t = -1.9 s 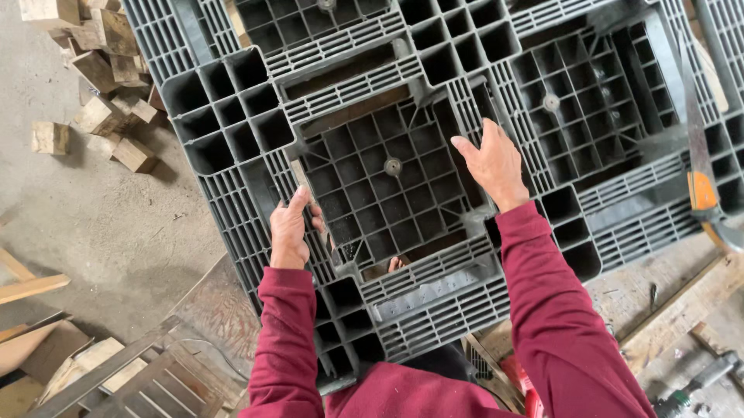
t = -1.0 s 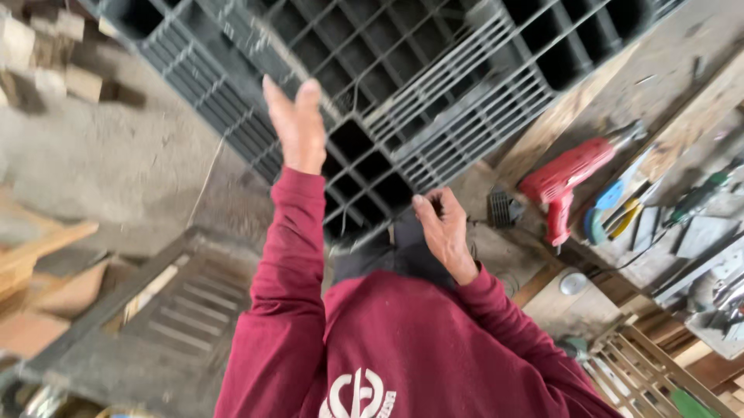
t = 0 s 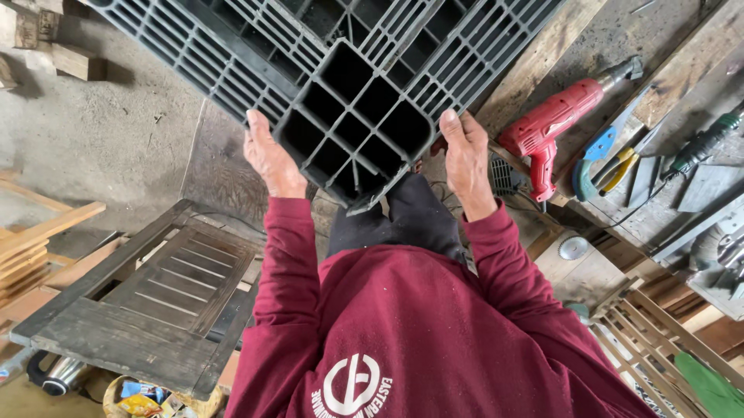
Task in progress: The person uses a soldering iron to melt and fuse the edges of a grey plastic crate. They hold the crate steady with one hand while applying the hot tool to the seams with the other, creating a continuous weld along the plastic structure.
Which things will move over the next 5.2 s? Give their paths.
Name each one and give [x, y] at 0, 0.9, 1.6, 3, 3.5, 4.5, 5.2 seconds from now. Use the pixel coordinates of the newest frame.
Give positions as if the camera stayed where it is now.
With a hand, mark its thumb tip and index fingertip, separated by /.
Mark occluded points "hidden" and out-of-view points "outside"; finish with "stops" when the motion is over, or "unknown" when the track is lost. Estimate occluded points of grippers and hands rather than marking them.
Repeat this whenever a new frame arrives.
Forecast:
grey plastic pallet crate: [343, 64] [308, 13] stops
soldering iron with green and black handle: [718, 128] [718, 128] [718, 128] outside outside outside [678, 257]
left hand: [246, 115]/[263, 111] [356, 60]/[292, 39] [609, 124]/[613, 101] [658, 160]/[653, 153] [682, 192]/[679, 186] [659, 188]/[659, 178] [538, 236]/[540, 220]
right hand: [449, 112]/[435, 107] [489, 91]/[483, 84] [679, 132]/[685, 127] [673, 182]/[666, 188] [674, 197]/[669, 199] [650, 181]/[648, 168] [563, 227]/[565, 207]

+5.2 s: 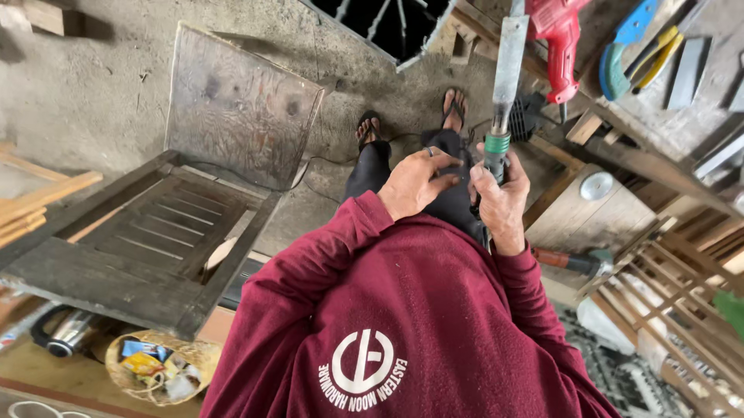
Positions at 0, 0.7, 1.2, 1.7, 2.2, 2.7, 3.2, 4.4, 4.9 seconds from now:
soldering iron with green and black handle: [500, 122] [452, 150] [444, 146] [456, 143] [459, 145] [458, 136] [457, 137] [446, 131] [444, 116]
left hand: [455, 181]/[458, 165] [377, 134]/[370, 122] [353, 92]/[344, 63] unknown
right hand: [477, 168]/[483, 149] [471, 187]/[463, 172] [482, 169]/[455, 175] [495, 166]/[465, 169] [495, 170]/[466, 170] [475, 172]/[454, 167] [475, 169]/[452, 166] [448, 174]/[434, 165] [444, 164]/[432, 154]

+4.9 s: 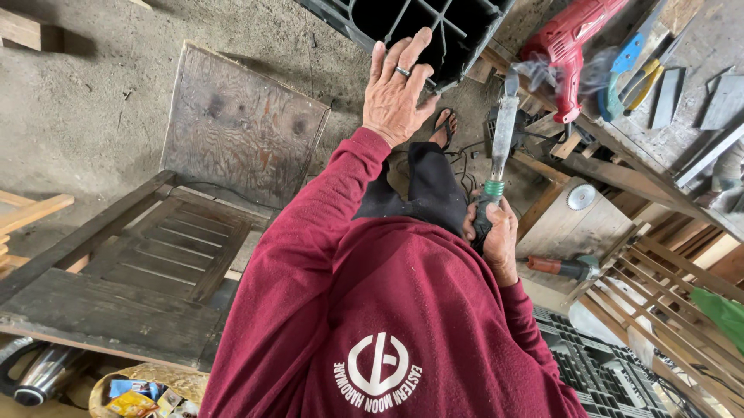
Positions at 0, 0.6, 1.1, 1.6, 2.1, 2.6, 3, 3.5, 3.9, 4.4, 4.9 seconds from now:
soldering iron with green and black handle: [496, 168] [505, 155] [500, 146] [490, 138] [482, 131] [484, 131] [491, 132] [488, 130] [495, 135] [500, 138] [503, 136]
left hand: [434, 94]/[425, 76] [436, 94]/[426, 70] [438, 83]/[437, 34] [432, 48]/[429, 26] [415, 53]/[430, 13] [427, 55]/[442, 20] [433, 47]/[447, 25] [434, 49]/[456, 32] [449, 65]/[460, 35] [470, 58]/[462, 36] [464, 66]/[478, 42]
right hand: [492, 204]/[476, 192] [499, 192]/[484, 181] [499, 184]/[486, 174] [501, 168]/[487, 166] [495, 160]/[485, 161] [493, 162]/[479, 159] [484, 166]/[470, 160] [480, 166]/[465, 155] [484, 170]/[469, 155] [485, 171]/[473, 155] [478, 170]/[478, 157]

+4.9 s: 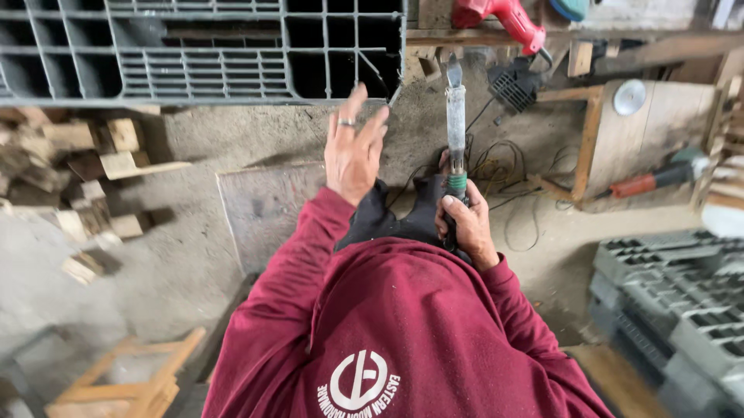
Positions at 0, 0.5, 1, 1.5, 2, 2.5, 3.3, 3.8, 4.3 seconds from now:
soldering iron with green and black handle: [457, 160] [418, 182] [405, 151] [403, 139] [403, 147] [380, 157] [405, 144] [420, 161] [451, 145]
small grey plastic piece: hidden hidden [366, 123] [366, 123] hidden hidden [397, 168] [379, 140] hidden
left hand: [385, 132]/[384, 113] [419, 189]/[423, 187] [407, 163]/[410, 161] [396, 148]/[393, 146] [401, 151]/[397, 150] [406, 163]/[406, 161] [387, 170]/[386, 170] [369, 143]/[363, 137] [407, 41]/[404, 34]
right hand: [446, 199]/[445, 185] [432, 201]/[430, 192] [413, 163]/[413, 164] [412, 149]/[411, 148] [411, 155]/[412, 156] [388, 164]/[388, 164] [413, 159]/[412, 155] [432, 177]/[433, 175] [458, 173]/[456, 165]

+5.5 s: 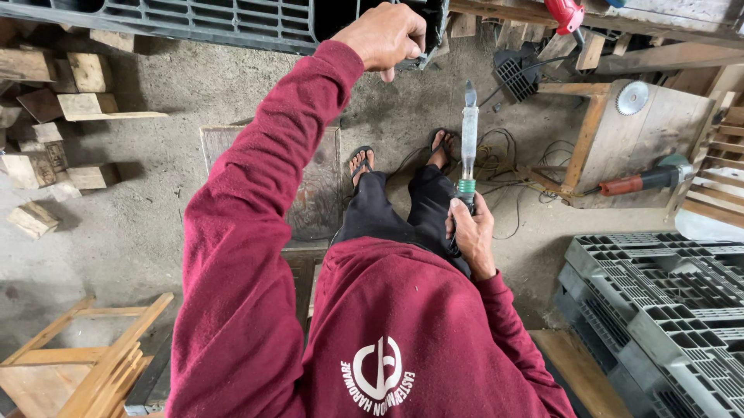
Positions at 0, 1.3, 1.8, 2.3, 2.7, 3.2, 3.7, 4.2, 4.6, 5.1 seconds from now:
small grey plastic piece: hidden [420, 48] [419, 86] [414, 78] [412, 77] [412, 77] [431, 43] [433, 43] [432, 48] [420, 51]
left hand: [415, 52]/[415, 55] [413, 47]/[413, 41] [413, 84]/[415, 82] [408, 73]/[409, 77] [407, 73]/[408, 75] [409, 74]/[409, 70] [426, 40]/[421, 38] [428, 52]/[419, 46] [417, 59]/[417, 52] [404, 62]/[407, 57]

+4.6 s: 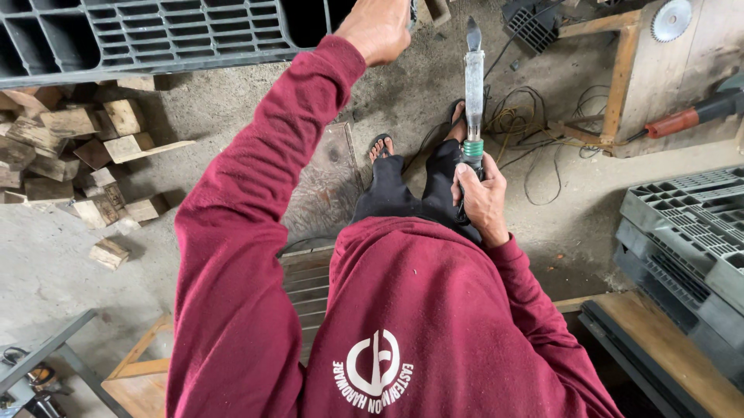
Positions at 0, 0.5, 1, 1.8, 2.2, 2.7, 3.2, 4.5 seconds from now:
soldering iron with green and black handle: [473, 128] [481, 132] [476, 132] [480, 131] [476, 127] [475, 132] [478, 129] [418, 166]
small grey plastic piece: [413, 12] [401, 18] [409, 16] [406, 12] [411, 8] [407, 18] [415, 37] [459, 84]
left hand: [398, 27]/[397, 20] [385, 34]/[387, 28] [395, 29]/[400, 19] [401, 19]/[400, 18] [404, 20]/[405, 13] [403, 25]/[407, 14] [410, 33]/[414, 27] [465, 80]/[458, 77]
right hand: [461, 165]/[461, 157] [467, 168]/[468, 160] [463, 168]/[466, 157] [465, 168]/[467, 156] [462, 165]/[464, 153] [461, 166]/[464, 155] [481, 163]/[474, 149] [408, 192]/[428, 177]

